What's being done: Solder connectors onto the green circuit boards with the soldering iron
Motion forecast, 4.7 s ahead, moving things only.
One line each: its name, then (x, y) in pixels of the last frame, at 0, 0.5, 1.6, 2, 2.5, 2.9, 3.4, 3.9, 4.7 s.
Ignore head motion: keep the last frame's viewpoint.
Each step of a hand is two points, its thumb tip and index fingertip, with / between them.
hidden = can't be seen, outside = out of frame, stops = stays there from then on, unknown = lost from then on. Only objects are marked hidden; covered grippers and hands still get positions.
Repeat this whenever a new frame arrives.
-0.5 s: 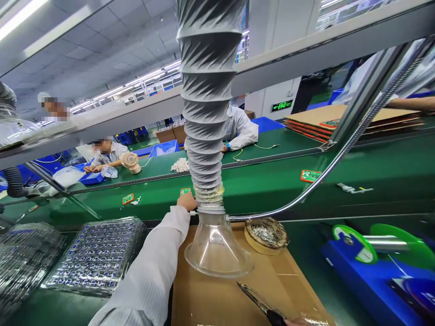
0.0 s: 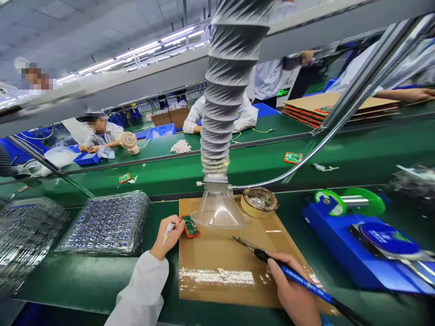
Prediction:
blue and black soldering iron: (284, 269) (242, 267) (243, 268) (243, 265) (248, 263) (271, 268) (269, 276) (269, 279) (267, 282)
green circuit board with orange rim: (190, 226) (215, 254) (226, 241) (226, 241) (227, 244) (231, 251) (231, 252) stops
left hand: (185, 221)/(177, 231) (183, 239)/(190, 230) (217, 261)/(218, 271) (221, 265)/(219, 277) (223, 257)/(223, 264) (214, 247)/(217, 253) stops
right hand: (270, 258)/(268, 258) (225, 257)/(225, 241) (219, 258)/(223, 248) (222, 255)/(226, 246) (225, 250)/(230, 243) (250, 255)/(250, 248) (251, 266)/(250, 263) (251, 266)/(250, 265) (250, 268)/(250, 267)

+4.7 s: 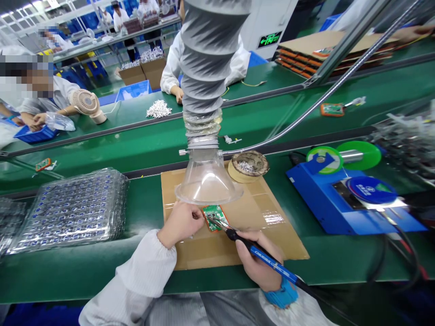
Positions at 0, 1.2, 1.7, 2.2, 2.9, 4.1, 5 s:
blue and black soldering iron: (254, 249) (293, 229) (292, 228) (290, 232) (234, 235) (230, 230) (240, 241)
green circuit board with orange rim: (215, 217) (188, 211) (109, 154) stops
green circuit board with orange rim: hidden hidden hidden hidden (205, 233) (200, 233) (219, 227)
left hand: (199, 219)/(201, 226) (175, 198)/(170, 201) unknown
right hand: (237, 238)/(237, 237) (275, 219)/(277, 212) (276, 224)/(276, 217) (274, 225)/(275, 216) (222, 233)/(220, 212) (215, 229)/(216, 210) (217, 233)/(219, 222)

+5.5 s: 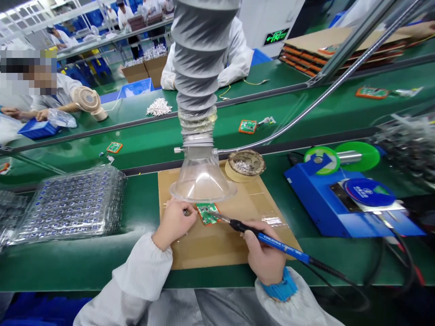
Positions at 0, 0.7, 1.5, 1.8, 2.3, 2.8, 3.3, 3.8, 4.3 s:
blue and black soldering iron: (260, 235) (245, 235) (243, 235) (245, 237) (250, 236) (256, 238) (288, 237) (275, 237) (274, 237)
green circuit board with orange rim: (208, 213) (210, 216) (211, 216) (211, 216) (211, 216) (209, 217) (166, 180) (142, 144) (142, 144)
left hand: (193, 213)/(195, 219) (194, 213)/(195, 220) (195, 213)/(195, 221) (194, 213)/(194, 221) (193, 214)/(195, 221) (193, 221)/(193, 224) (161, 176)/(159, 180) unknown
right hand: (244, 227)/(240, 224) (229, 228)/(227, 226) (229, 229)/(228, 227) (229, 229)/(229, 227) (234, 230)/(233, 226) (239, 229)/(239, 224) (266, 226)/(269, 222) (259, 227)/(259, 222) (258, 228)/(258, 223)

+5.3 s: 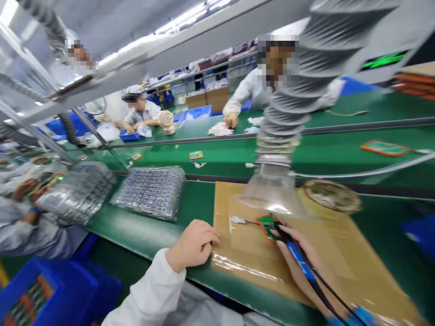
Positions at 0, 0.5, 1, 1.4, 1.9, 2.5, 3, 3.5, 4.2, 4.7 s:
blue and black soldering iron: (296, 254) (285, 254) (287, 256) (288, 258) (312, 263) (354, 272) (331, 268) (331, 268) (330, 268) (345, 272)
green circuit board with orange rim: (269, 226) (266, 229) (267, 228) (268, 226) (282, 223) (279, 228) stops
left hand: (204, 240)/(217, 245) (126, 188)/(130, 186) (128, 177)/(128, 179) (224, 216)/(217, 214) (276, 245)/(264, 247) (255, 227)/(256, 233) (254, 223)/(254, 226) (255, 222)/(260, 222) (255, 221)/(260, 222) (253, 222)/(256, 224)

